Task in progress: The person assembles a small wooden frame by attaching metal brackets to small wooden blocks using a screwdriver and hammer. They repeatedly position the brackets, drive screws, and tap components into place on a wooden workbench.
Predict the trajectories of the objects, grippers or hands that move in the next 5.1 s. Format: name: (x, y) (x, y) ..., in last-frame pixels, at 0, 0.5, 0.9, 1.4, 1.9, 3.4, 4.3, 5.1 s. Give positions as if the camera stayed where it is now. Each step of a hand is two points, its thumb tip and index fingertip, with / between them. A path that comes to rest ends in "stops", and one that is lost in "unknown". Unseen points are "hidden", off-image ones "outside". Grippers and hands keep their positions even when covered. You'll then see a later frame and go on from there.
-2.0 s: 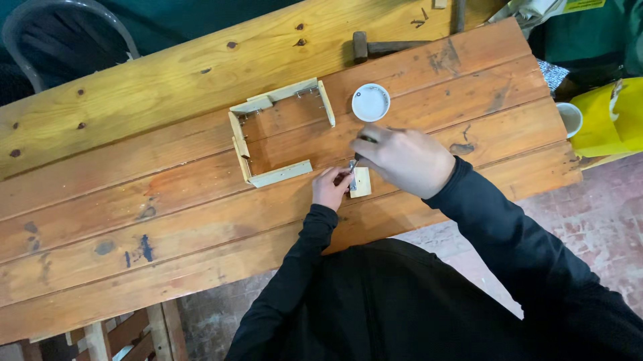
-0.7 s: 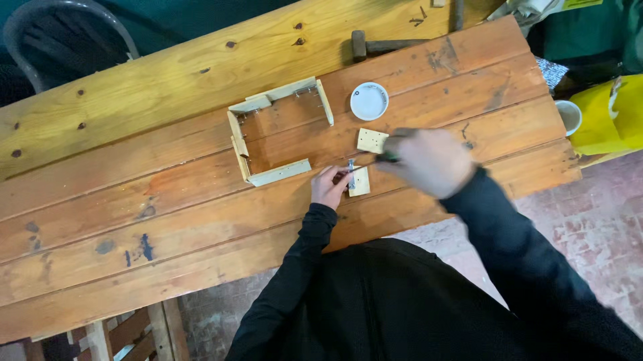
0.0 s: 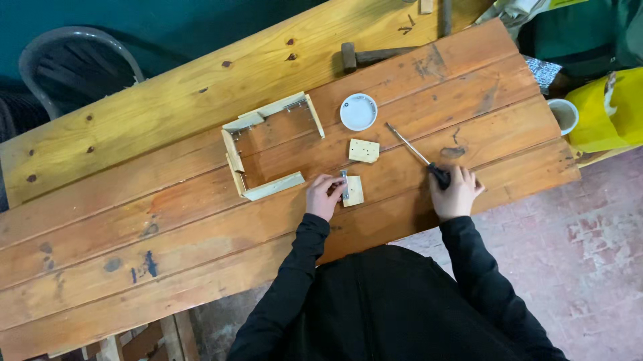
small wooden block with metal bracket: (352, 191) (353, 192) (353, 192) (348, 191) (351, 188) (343, 188) (341, 181) (346, 177)
left hand: (345, 186)/(344, 180) (345, 184)/(344, 180) (343, 182)/(341, 179) (329, 196)/(327, 193) (339, 199)/(339, 193) (347, 196)/(341, 187) (356, 194)/(354, 189) (358, 188)/(356, 186)
right hand: (430, 178)/(442, 170) (354, 174)/(354, 165) (348, 176)/(346, 165) (337, 175)/(334, 173) (356, 198)/(363, 188) (363, 185)/(362, 182) (357, 188)/(359, 185) (383, 59)/(384, 58)

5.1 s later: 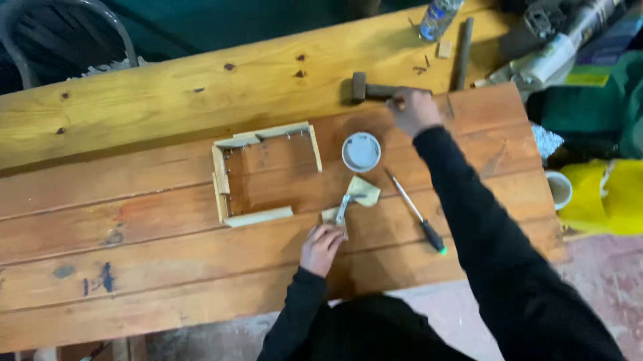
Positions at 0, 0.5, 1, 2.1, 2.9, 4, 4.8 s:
small sledge hammer: (380, 91) (376, 91) (448, 75) (362, 243) (363, 238) (364, 238) (370, 238)
left hand: (345, 234)/(343, 232) (343, 223)/(341, 223) (347, 222)/(343, 221) (341, 227)/(338, 226) (340, 224)/(333, 225) (317, 231)/(318, 227) (333, 227)/(325, 223)
right hand: (392, 103)/(394, 102) (389, 99)/(387, 92) (433, 114)/(453, 63) (369, 268)/(375, 249) (372, 263)/(377, 248) (376, 264)/(379, 246) (380, 264)/(386, 249)

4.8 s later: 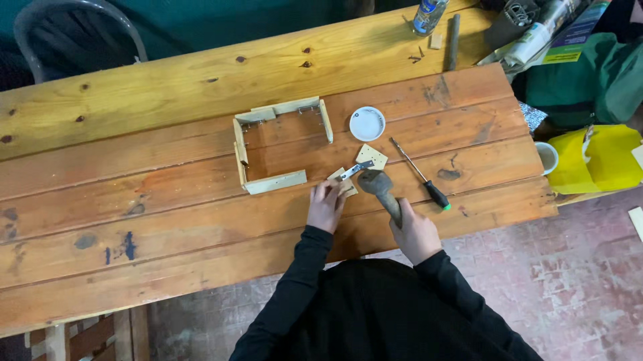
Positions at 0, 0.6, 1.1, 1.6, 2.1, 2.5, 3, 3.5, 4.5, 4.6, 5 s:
screwdriver with black and green handle: (423, 178) (423, 178) (423, 178) (423, 178) (423, 178) (423, 178) (423, 178) (423, 178) (447, 163) (425, 167) (407, 174)
small sledge hammer: (384, 196) (375, 197) (373, 194) (379, 197) (378, 197) (402, 177) (392, 47) (375, 60) (385, 62) stops
left hand: (348, 191)/(340, 187) (351, 191)/(349, 190) (352, 191)/(350, 189) (351, 193)/(349, 190) (350, 192)/(350, 188) (349, 192)/(348, 189) (354, 189)/(353, 184) stops
right hand: (393, 221)/(398, 206) (389, 224)/(391, 204) (388, 219)/(391, 203) (391, 225)/(394, 206) (390, 223)/(391, 206) (410, 206)/(417, 194) (404, 57)/(407, 43) (391, 74)/(388, 65) (450, 174)/(482, 154) (430, 174)/(477, 153) (404, 170)/(421, 161)

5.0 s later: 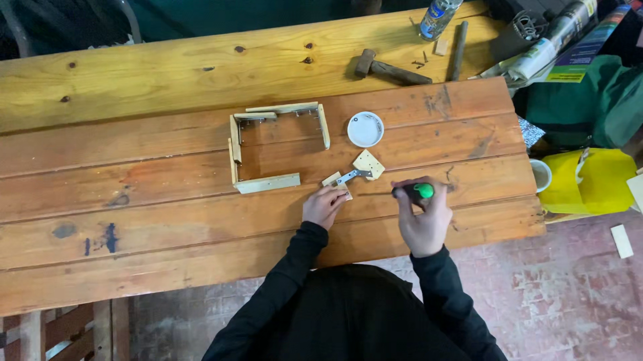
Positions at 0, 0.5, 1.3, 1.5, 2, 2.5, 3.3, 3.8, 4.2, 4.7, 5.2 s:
screwdriver with black and green handle: (400, 193) (388, 192) (385, 193) (373, 183) (369, 180) (358, 182) hidden hidden (356, 185) (361, 180) (371, 177)
right hand: (397, 189)/(415, 182) (383, 187)/(400, 182) (377, 189)/(401, 184) (370, 184)/(379, 167) (358, 185)/(381, 168) (376, 180)/(371, 191) (369, 181)/(364, 192) (357, 179)/(371, 181) (367, 189)/(364, 190) (373, 191)/(370, 188) (360, 179)/(387, 176)

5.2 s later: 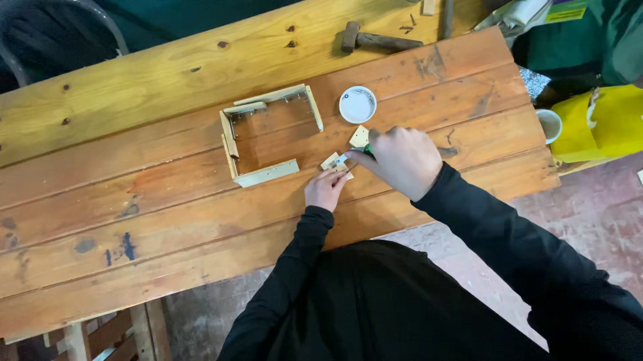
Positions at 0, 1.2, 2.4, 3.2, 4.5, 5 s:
screwdriver with black and green handle: (363, 151) (407, 143) (416, 159) stops
small wooden block with metal bracket: (337, 165) (340, 168) (349, 174) (349, 179) stops
left hand: (347, 177)/(346, 172) (337, 188)/(334, 185) (354, 198)/(351, 196) (341, 195)/(340, 194) (350, 198)/(328, 151) (351, 198)/(335, 158)
right hand: (353, 155)/(381, 148) (406, 167)/(410, 150) (349, 156)/(351, 149) (360, 167)/(368, 156) (352, 174)/(353, 168) (350, 176)/(350, 168)

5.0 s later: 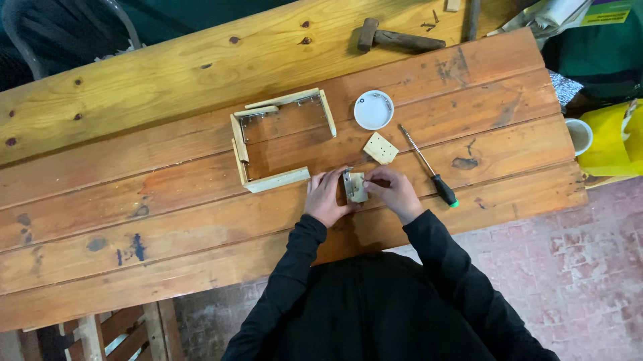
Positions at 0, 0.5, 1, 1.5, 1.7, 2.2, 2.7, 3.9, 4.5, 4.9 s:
screwdriver with black and green handle: (432, 171) (432, 171) (432, 171) (432, 171) (432, 171) (429, 169) (426, 180) (366, 184) stops
left hand: (362, 210)/(346, 167) (363, 207)/(345, 167) (361, 211)/(342, 167) (344, 183)/(346, 177) stops
right hand: (362, 186)/(362, 178) (354, 184)/(353, 179) (348, 178)/(351, 176) (345, 179)/(350, 177) (347, 177)/(352, 176) (425, 189)/(454, 171) (408, 183)/(425, 162) (359, 182)/(371, 174) (361, 185)/(373, 175) (364, 184)/(374, 173)

